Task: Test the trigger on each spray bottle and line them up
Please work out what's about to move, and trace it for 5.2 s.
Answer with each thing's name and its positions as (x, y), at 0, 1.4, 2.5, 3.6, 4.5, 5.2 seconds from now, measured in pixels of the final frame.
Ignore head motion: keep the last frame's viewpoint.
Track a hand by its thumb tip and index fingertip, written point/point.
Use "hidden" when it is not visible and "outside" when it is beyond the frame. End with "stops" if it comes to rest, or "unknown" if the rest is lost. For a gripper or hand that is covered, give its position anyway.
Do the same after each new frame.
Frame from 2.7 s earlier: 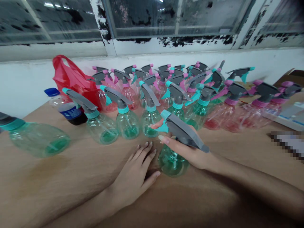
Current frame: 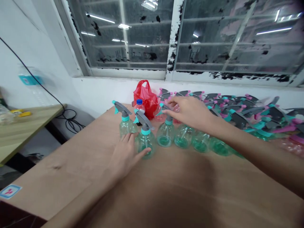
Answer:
green spray bottle with grey head: (146, 139) (147, 123) stops
green spray bottle with grey head: (166, 129) (178, 159) (235, 168) (237, 165) stops
left hand: (147, 145)/(140, 135) (188, 175)/(180, 146) (236, 196)/(221, 158) (221, 185)/(212, 162) stops
right hand: (165, 110)/(168, 104) (182, 141)/(187, 139) (242, 150)/(235, 142) (241, 146)/(235, 140) (241, 146)/(234, 140) (244, 146)/(236, 140)

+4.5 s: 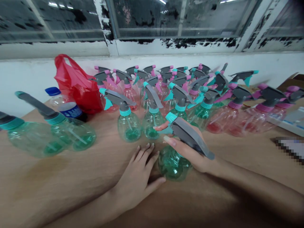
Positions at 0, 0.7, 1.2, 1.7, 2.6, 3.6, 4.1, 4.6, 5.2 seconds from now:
right hand: (164, 142)/(161, 133) (165, 142)/(162, 134) (169, 136)/(167, 137) (167, 141)/(163, 132) stops

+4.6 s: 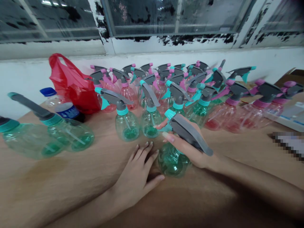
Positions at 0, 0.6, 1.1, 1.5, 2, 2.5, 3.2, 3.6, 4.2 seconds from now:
green spray bottle with grey head: (176, 151) (177, 152) (177, 152) (177, 152) (177, 152) (176, 152) (163, 161) (115, 181) (93, 144)
left hand: (164, 176)/(159, 152) (163, 176)/(159, 152) (163, 176)/(159, 153) (163, 176)/(159, 153) (163, 176)/(159, 153) (163, 176)/(159, 153) (165, 187)/(156, 149) (130, 196)/(117, 161) (85, 172)/(77, 156)
right hand: (164, 138)/(162, 132) (164, 139)/(160, 132) (164, 139)/(160, 131) (164, 138)/(161, 131) (165, 138)/(162, 133) (163, 138)/(159, 130) (146, 160)/(145, 144) (82, 211)/(94, 174) (77, 153)/(100, 127)

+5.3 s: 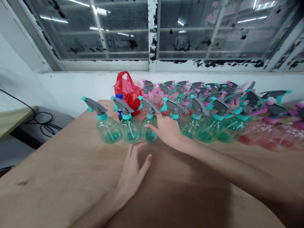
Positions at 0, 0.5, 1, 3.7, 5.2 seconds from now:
green spray bottle with grey head: (174, 117) (174, 117) (172, 122) (227, 153) (228, 152)
left hand: (148, 154)/(147, 146) (147, 153)/(144, 145) (140, 146)/(133, 136) (210, 170)/(200, 149) (205, 174)/(199, 150)
right hand: (147, 125)/(156, 116) (152, 128)/(156, 117) (172, 104)/(176, 99) (224, 140)/(216, 131) (224, 140)/(217, 131)

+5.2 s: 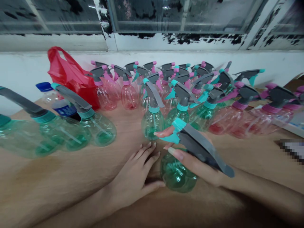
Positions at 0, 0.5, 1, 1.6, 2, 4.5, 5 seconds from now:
right hand: (171, 153)/(161, 140) (170, 152)/(173, 152) (172, 152)/(165, 139) (170, 152)/(165, 140) (172, 152)/(166, 140) (173, 150)/(169, 144) (170, 151)/(165, 139)

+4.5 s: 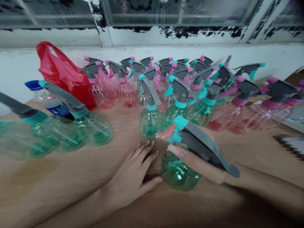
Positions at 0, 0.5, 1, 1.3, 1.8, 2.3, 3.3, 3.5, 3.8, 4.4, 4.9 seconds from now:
green spray bottle with grey head: (184, 161) (183, 160) (183, 160) (183, 160) (183, 160) (183, 159) (129, 165) (120, 157) (119, 132) (120, 121) (118, 120)
left hand: (162, 179)/(160, 150) (162, 178)/(160, 151) (162, 179)/(161, 150) (162, 179)/(162, 151) (162, 179)/(161, 151) (161, 178)/(161, 149) (135, 186)/(124, 151) (126, 177)/(113, 146) (113, 176)/(105, 152) (124, 181)/(124, 160) (123, 178)/(121, 156)
right hand: (171, 150)/(166, 143) (168, 151)/(162, 138) (168, 154)/(163, 141) (168, 153)/(161, 139) (170, 153)/(164, 141) (170, 151)/(160, 136) (112, 183)/(122, 152) (111, 163)/(124, 141) (109, 133)/(127, 117) (113, 121)/(125, 109) (117, 131)/(128, 111)

